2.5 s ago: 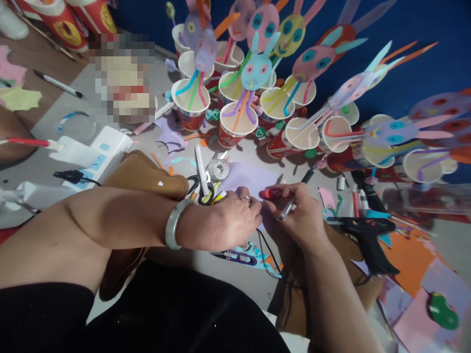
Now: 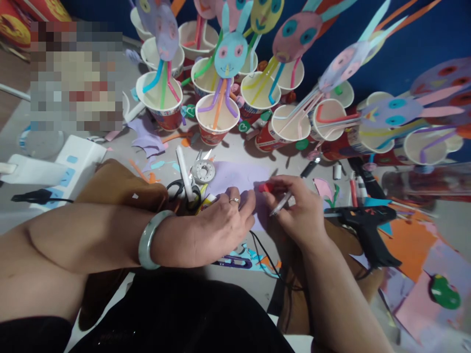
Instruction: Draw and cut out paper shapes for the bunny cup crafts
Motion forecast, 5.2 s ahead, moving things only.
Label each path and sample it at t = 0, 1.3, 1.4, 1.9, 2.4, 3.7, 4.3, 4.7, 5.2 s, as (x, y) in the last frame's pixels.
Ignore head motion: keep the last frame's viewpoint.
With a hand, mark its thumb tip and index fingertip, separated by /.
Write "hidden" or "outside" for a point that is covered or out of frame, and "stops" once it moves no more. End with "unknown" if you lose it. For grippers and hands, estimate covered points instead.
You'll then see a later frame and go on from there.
black and silver pen: (294, 187) (324, 188) (322, 188) (298, 184) (292, 183) (292, 187) (276, 192) stops
small red bottle cap: (266, 187) (282, 182) (279, 183) (266, 185) (262, 187) (260, 192) (249, 199) stops
lavender paper sheet: (241, 186) (255, 194) (255, 196) (244, 183) (242, 176) (242, 189) (243, 178) (243, 179) (237, 176)
yellow glue stick: (205, 202) (216, 198) (219, 199) (214, 189) (219, 180) (206, 157) stops
small tape roll: (203, 172) (203, 172) (203, 172) (203, 166) (205, 164) (192, 147) stops
white marker: (185, 173) (185, 173) (185, 173) (185, 173) (183, 171) (178, 171) stops
black-handled scissors: (185, 191) (185, 191) (185, 191) (185, 191) (187, 186) (187, 183) (187, 175) stops
left hand: (239, 232)/(248, 207) (237, 257)/(260, 223) (238, 259)/(258, 227) (235, 244)/(242, 213) (230, 242)/(251, 204) (220, 239)/(228, 205) (219, 230)/(235, 196) (218, 228)/(234, 195) (216, 226)/(234, 193)
right hand: (265, 193)/(269, 181) (281, 185)/(292, 177) (277, 187)/(288, 177) (266, 191)/(270, 180) (263, 192)/(267, 181) (262, 198)/(267, 186) (251, 203)/(251, 191) stops

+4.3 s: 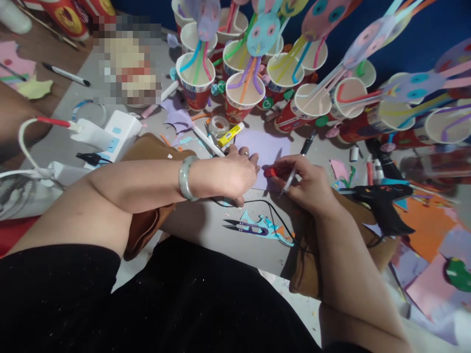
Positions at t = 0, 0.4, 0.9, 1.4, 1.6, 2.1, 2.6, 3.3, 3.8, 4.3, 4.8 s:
black and silver pen: (297, 165) (294, 166) (297, 167) (296, 167) (296, 167) (299, 166) (351, 168) (302, 161) (300, 161) (335, 158) (311, 148)
left hand: (240, 202)/(255, 173) (239, 200)/(254, 172) (238, 198)/(255, 169) (239, 196)/(253, 169) (243, 196)/(257, 172) (242, 192)/(267, 175) (243, 191)/(271, 177) (243, 193)/(269, 176) (243, 191)/(268, 177) (244, 190)/(270, 176) (243, 192)/(272, 174)
right hand: (271, 177)/(272, 166) (270, 179)/(271, 165) (271, 176)/(272, 163) (268, 177)/(272, 163) (269, 176)/(272, 164) (272, 180)/(274, 163) (343, 155)/(317, 139) (281, 172)/(282, 156) (281, 170)/(280, 158) (318, 147)/(301, 145) (290, 153)/(283, 158)

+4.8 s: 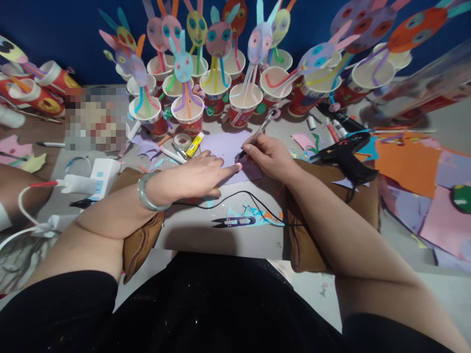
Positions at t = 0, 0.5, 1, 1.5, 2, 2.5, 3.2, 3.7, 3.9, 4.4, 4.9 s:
black and silver pen: (257, 134) (251, 136) (258, 137) (263, 144) (269, 154) (270, 166) (260, 186) (231, 196) (227, 193) (228, 192) (236, 194)
left hand: (219, 191)/(239, 167) (219, 191)/(239, 167) (219, 191)/(238, 167) (218, 189)/(238, 166) (219, 188)/(236, 169) (218, 189)/(236, 169) (218, 188)/(236, 169) (216, 185)/(237, 170) stops
right hand: (241, 145)/(242, 150) (238, 149)/(240, 156) (243, 151)/(244, 154) (244, 152)/(248, 158) (249, 157)/(250, 167) (252, 164)/(254, 170) (241, 179)/(243, 181) (232, 187)/(231, 186) (231, 182)/(229, 181) (231, 181)/(229, 176) (239, 189)/(238, 191)

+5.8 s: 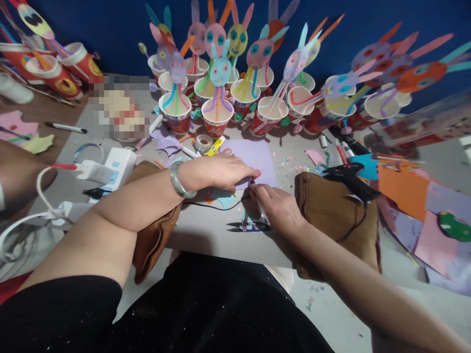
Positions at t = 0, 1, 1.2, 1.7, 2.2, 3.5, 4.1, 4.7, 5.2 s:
black and silver pen: (258, 202) (283, 199) (281, 193) (280, 188) (281, 187) (281, 187) (288, 193) (282, 194) (281, 197)
small red bottle cap: (258, 173) (259, 172) (260, 172) (258, 172) (252, 161) (258, 185) stops
left hand: (233, 185)/(257, 176) (247, 181)/(252, 179) (253, 179)/(257, 176) (259, 176)/(257, 174) (251, 165)/(256, 162) (260, 185)/(256, 183) (257, 186)/(255, 183) (238, 184)/(238, 191) (235, 193)/(237, 197)
right hand: (255, 193)/(251, 192) (270, 190)/(262, 182) (270, 189)/(262, 179) (269, 188)/(263, 184) (268, 188)/(264, 181) (262, 195)/(264, 178) (272, 195)/(266, 188) (270, 196)/(257, 185) (268, 199)/(259, 196)

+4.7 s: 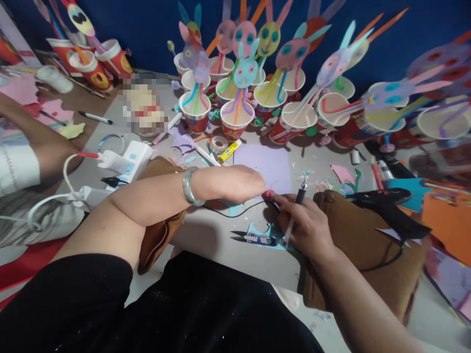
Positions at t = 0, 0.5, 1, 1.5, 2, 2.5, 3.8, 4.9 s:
black and silver pen: (295, 210) (294, 213) (296, 211) (294, 211) (299, 210) (299, 211) (318, 211) (304, 214)
left hand: (248, 192)/(247, 199) (243, 201)/(246, 205) (238, 210)/(244, 207) (257, 202)/(256, 200) (258, 201)/(257, 200) (257, 202)/(256, 199) (256, 204)/(268, 198) (255, 203)/(268, 197)
right hand: (281, 210)/(269, 196) (279, 212)/(269, 207) (277, 212)/(274, 212) (283, 211)/(273, 210) (284, 210)/(278, 209) (284, 210)/(278, 206) (300, 201)/(296, 203) (289, 205)/(288, 207)

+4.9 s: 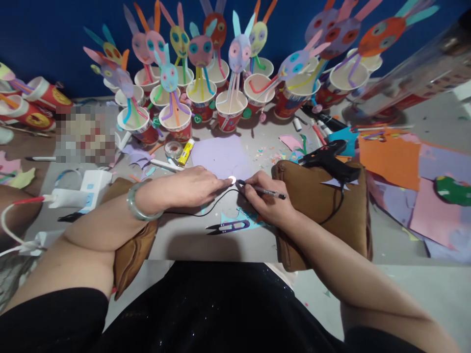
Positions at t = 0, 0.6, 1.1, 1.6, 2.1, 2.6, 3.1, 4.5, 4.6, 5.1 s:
black and silver pen: (261, 189) (260, 195) (260, 198) (255, 200) (261, 195) (260, 195) (255, 199) (214, 158) (214, 159) (216, 164)
left hand: (217, 194)/(230, 184) (218, 193)/(232, 183) (219, 192)/(232, 183) (218, 192)/(232, 182) (218, 192)/(232, 182) (217, 192)/(231, 183) (216, 191)/(232, 182) (233, 218)/(231, 183) (232, 219)/(230, 184) (230, 216)/(230, 185)
right hand: (247, 186)/(247, 188) (246, 190)/(247, 192) (245, 192)/(244, 195) (242, 194)/(240, 195) (246, 190)/(247, 193) (246, 191)/(246, 193) (240, 193)/(239, 195) (218, 170)/(222, 170) (218, 172)/(222, 172) (217, 174)/(224, 175)

